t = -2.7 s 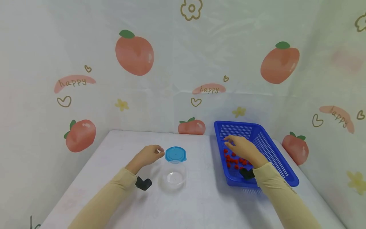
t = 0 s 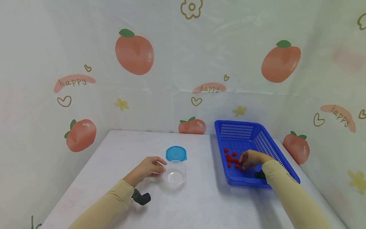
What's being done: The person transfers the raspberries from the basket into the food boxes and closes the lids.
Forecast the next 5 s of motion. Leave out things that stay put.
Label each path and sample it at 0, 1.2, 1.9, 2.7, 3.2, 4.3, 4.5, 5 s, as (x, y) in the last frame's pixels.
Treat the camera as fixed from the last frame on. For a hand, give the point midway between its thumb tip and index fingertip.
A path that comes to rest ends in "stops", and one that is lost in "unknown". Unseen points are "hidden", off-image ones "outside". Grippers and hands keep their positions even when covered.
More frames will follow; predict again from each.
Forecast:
red raspberry: (242, 168) (242, 167) (241, 162) (238, 151) (234, 146) (199, 159) (192, 164) (187, 165)
right hand: (242, 168) (244, 171) (242, 166) (238, 152) (232, 148) (196, 160) (190, 165) (184, 167)

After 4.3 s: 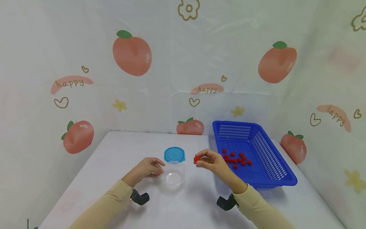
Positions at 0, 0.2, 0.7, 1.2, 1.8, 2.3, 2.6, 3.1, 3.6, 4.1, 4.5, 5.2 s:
red raspberry: (197, 159) (190, 164) (185, 166) (183, 168) (182, 171) (181, 172) (169, 186) stops
right hand: (194, 161) (188, 166) (182, 168) (180, 170) (179, 172) (179, 173) (179, 173) (179, 173) (179, 172) (189, 165) (211, 142) (238, 128)

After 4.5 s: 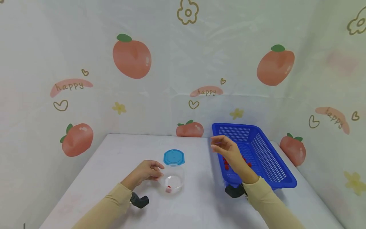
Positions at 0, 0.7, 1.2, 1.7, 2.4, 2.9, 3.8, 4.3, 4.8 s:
red raspberry: (249, 165) (249, 165) (249, 165) (249, 165) (249, 164) (249, 164) (247, 139) (242, 130) (217, 141)
right hand: (211, 144) (238, 130) (243, 142) (247, 155) (249, 166) (249, 167) (246, 139) (240, 131) (214, 142)

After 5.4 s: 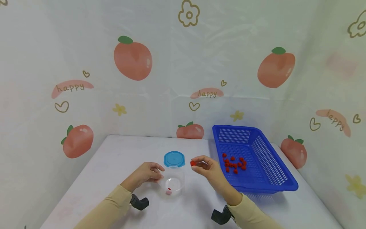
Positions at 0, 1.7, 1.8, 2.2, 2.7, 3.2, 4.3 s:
red raspberry: (193, 163) (182, 173) (182, 173) (182, 173) (182, 173) (179, 183) (179, 183)
right hand: (190, 165) (179, 175) (179, 175) (179, 175) (178, 174) (178, 175) (184, 172)

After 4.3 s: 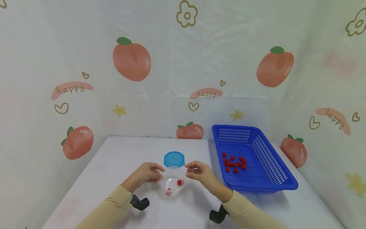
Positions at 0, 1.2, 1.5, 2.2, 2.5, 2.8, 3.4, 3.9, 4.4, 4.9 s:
red raspberry: (244, 162) (244, 162) (244, 162) (244, 162) (244, 162) (244, 162) (245, 163) (244, 158) (240, 143) (234, 136)
right hand: (184, 172) (232, 135) (238, 138) (245, 155) (247, 161) (246, 164) (245, 166) (246, 159) (238, 144) (232, 138)

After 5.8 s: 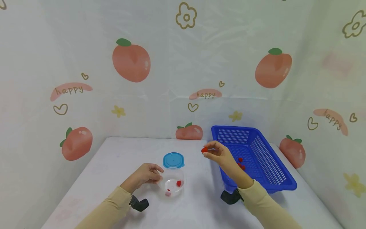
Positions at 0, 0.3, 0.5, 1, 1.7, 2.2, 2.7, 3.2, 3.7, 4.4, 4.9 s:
red raspberry: (204, 151) (194, 160) (189, 167) (184, 176) (182, 177) (174, 191) stops
right hand: (202, 152) (192, 162) (187, 168) (181, 178) (179, 178) (178, 179) (179, 178) (181, 177) (184, 175) (206, 146) (223, 134)

